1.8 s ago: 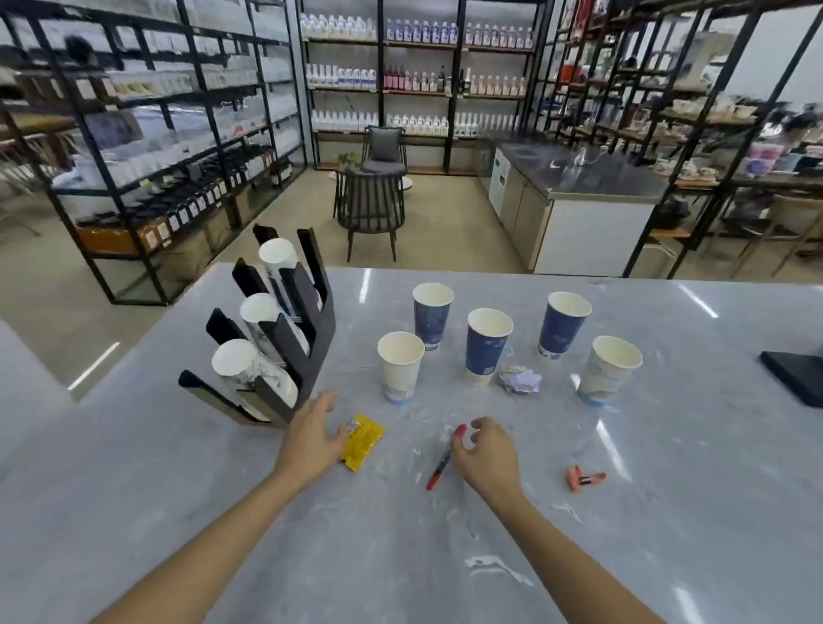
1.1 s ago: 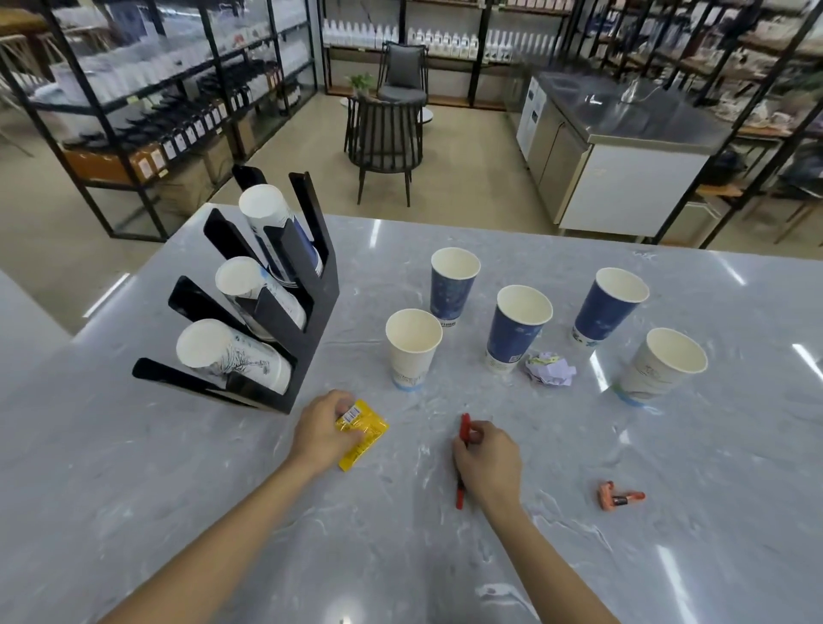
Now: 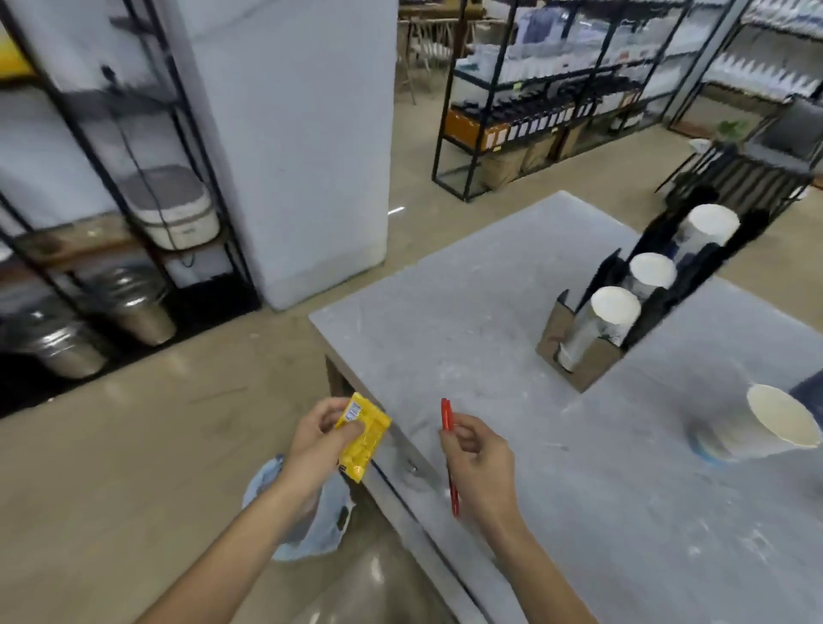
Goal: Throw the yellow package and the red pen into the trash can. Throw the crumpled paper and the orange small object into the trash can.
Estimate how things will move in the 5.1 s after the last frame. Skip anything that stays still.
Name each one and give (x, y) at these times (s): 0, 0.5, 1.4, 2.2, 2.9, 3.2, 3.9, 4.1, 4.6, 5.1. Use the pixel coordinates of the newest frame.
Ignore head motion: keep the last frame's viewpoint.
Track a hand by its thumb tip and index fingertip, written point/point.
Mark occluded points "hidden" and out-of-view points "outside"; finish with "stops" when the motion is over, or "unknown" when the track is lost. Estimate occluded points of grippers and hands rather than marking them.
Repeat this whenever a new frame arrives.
yellow package: (363, 436) (214, 528) (279, 522) (293, 518) stops
red pen: (450, 457) (291, 495) (302, 510) stops
left hand: (359, 429)/(361, 413) (207, 518)/(207, 509) (273, 521)/(271, 510) (249, 505)/(253, 488) (307, 466)/(318, 428) (454, 493)/(465, 447) outside outside outside outside
right hand: (446, 435)/(444, 424) (282, 486)/(278, 477) (296, 499)/(299, 503) (293, 479)/(300, 467) (364, 472)/(377, 445) (512, 517)/(528, 487) outside outside outside outside

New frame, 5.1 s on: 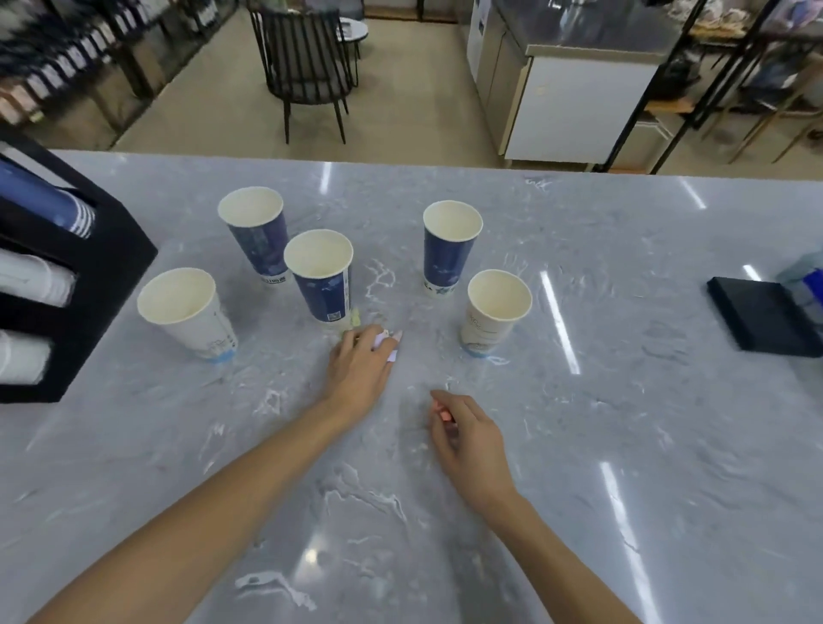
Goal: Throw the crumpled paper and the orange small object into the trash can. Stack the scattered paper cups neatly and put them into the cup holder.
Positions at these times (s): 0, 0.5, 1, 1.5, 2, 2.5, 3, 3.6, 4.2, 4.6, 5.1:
crumpled paper: (386, 345) (273, 439) outside outside outside outside outside outside hidden hidden hidden
small orange object: (444, 414) (361, 448) outside outside outside outside hidden hidden hidden hidden hidden
left hand: (391, 351)/(396, 332) (278, 452)/(278, 419) outside outside outside outside outside outside outside outside outside
right hand: (437, 417)/(432, 396) (353, 453)/(336, 441) outside outside outside outside outside outside outside outside outside

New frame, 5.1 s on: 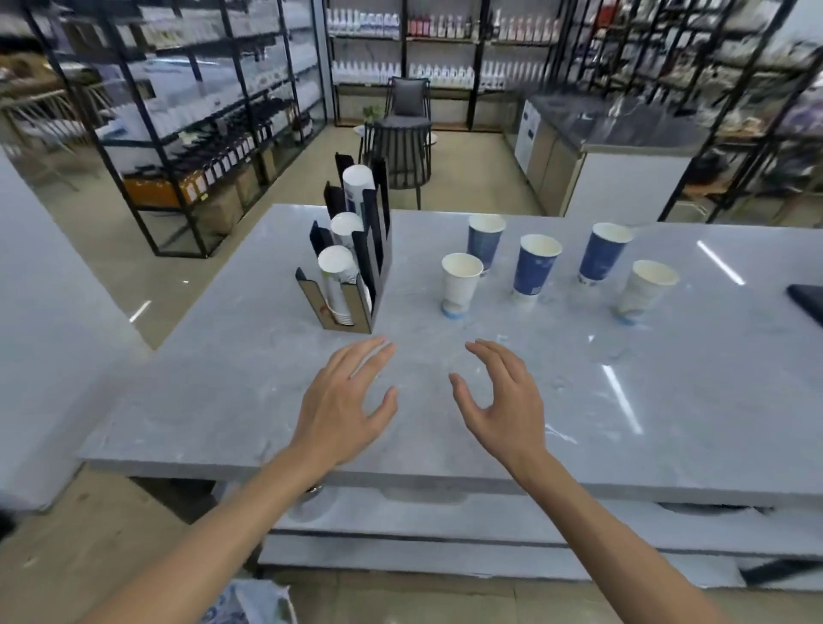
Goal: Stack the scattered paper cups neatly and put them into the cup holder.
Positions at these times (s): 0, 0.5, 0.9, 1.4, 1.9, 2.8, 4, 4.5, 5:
white paper cup: (459, 283) (459, 283) (459, 283) (475, 289) (547, 302) (603, 304) (594, 298) (498, 292) (485, 286)
white paper cup: (644, 289) (644, 289) (644, 289) (644, 289) (644, 289) (644, 289) (594, 283) (492, 285) (482, 282)
left hand: (392, 388)/(389, 349) (450, 322)/(435, 290) (458, 305)/(431, 271) (489, 300)/(466, 272) (564, 314)/(542, 285) (622, 319)/(586, 284) (609, 303)/(579, 272) (503, 300)/(477, 274) (500, 303)/(460, 267)
right hand: (458, 374)/(471, 347) (515, 325)/(526, 306) (481, 292)/(497, 276) (507, 298)/(519, 285) (560, 315)/(569, 293) (639, 294)/(678, 273) (601, 290)/(608, 253) (505, 288)/(505, 258) (506, 291)/(511, 253)

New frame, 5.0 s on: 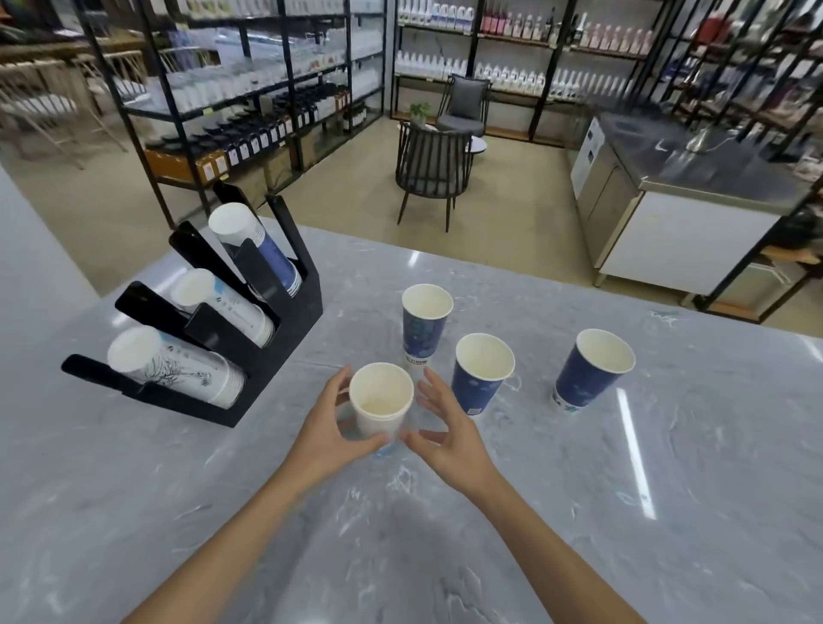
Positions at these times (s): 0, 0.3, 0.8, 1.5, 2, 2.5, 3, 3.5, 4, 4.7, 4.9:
blue paper cup: (481, 374) (481, 374) (481, 374) (484, 370) (482, 371) (483, 387) (495, 327) (438, 255) (425, 310) (423, 327) (421, 337)
blue paper cup: (593, 369) (593, 369) (593, 369) (583, 352) (544, 298) (495, 348) (499, 299) (442, 228) (427, 292) (426, 309) (423, 320)
blue paper cup: (424, 322) (424, 322) (424, 322) (424, 322) (424, 322) (424, 322) (424, 322) (424, 322) (424, 322) (420, 347) (417, 358)
left hand: (391, 441)/(356, 369) (429, 424)/(387, 339) (510, 412)/(447, 347) (504, 393)/(471, 352) (500, 391)/(469, 352) (494, 388)/(463, 348) (500, 315)/(478, 276) (438, 240)/(422, 203) (424, 306)/(410, 277) (421, 328)/(407, 294) (418, 342)/(404, 306)
right hand: (400, 429)/(427, 366) (488, 437)/(497, 413) (572, 406)/(607, 400) (572, 353)/(622, 328) (547, 307)/(581, 273) (496, 365)/(520, 314) (516, 309)/(529, 270) (453, 242)/(473, 204) (436, 307)/(449, 276) (430, 328)/(451, 289) (427, 340)/(449, 300)

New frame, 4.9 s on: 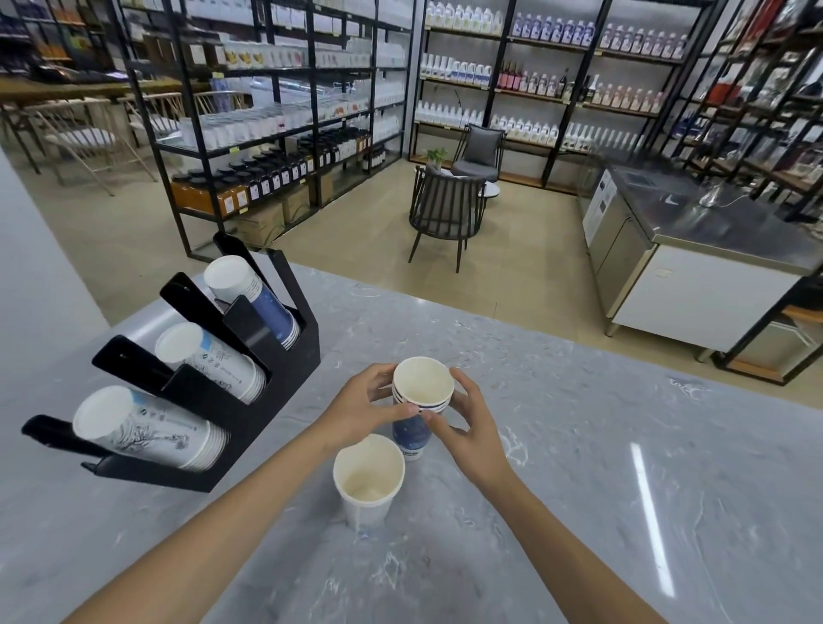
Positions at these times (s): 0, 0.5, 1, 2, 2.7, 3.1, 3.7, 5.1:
white paper cup: (369, 482) (367, 485) (347, 470) (328, 370) (199, 273) (149, 291) (181, 346) (203, 358)
white paper cup: (369, 472) (368, 474) (335, 465) (309, 381) (175, 281) (122, 298) (154, 352) hidden
left hand: (416, 412)/(403, 369) (384, 508)/(365, 415) (335, 488)/(323, 424) (255, 422)/(261, 353) (149, 306)/(164, 241) (105, 318)/(132, 255) (137, 313)/(170, 308) (364, 406)/(385, 354)
right hand: (425, 410)/(452, 368) (406, 506)/(426, 456) (364, 513)/(382, 462) (336, 381)/(340, 350) (158, 284)/(208, 222) (83, 304)/(132, 231) (133, 344)/(166, 304) (430, 409)/(461, 372)

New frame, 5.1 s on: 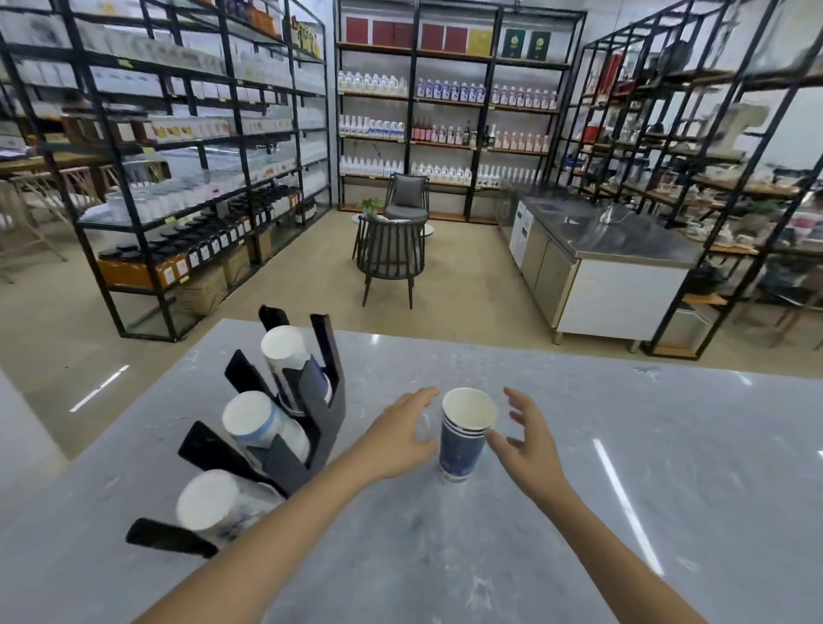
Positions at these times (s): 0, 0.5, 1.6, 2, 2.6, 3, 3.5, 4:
blue paper cup: (464, 431) (459, 431) (379, 365) (284, 294) (270, 334) (288, 354) (286, 351) (285, 347)
blue paper cup: (468, 412) (460, 406) (370, 353) (280, 304) (268, 342) hidden hidden hidden
blue paper cup: (462, 446) (456, 450) (388, 376) (289, 284) (273, 326) (293, 348) (291, 346) (290, 340)
left hand: (436, 441)/(439, 391) (446, 429)/(452, 413) (331, 362)/(340, 312) (262, 319)/(267, 282) (234, 318)/(257, 307) (269, 341)/(280, 338) (264, 336)/(275, 332) (271, 342)/(274, 322)
right hand: (487, 431)/(504, 394) (481, 436)/(483, 402) (365, 397)/(380, 310) (266, 339)/(278, 284) (261, 378)/(278, 324) (267, 375)/(282, 332) (266, 365)/(283, 322) (256, 351)/(270, 314)

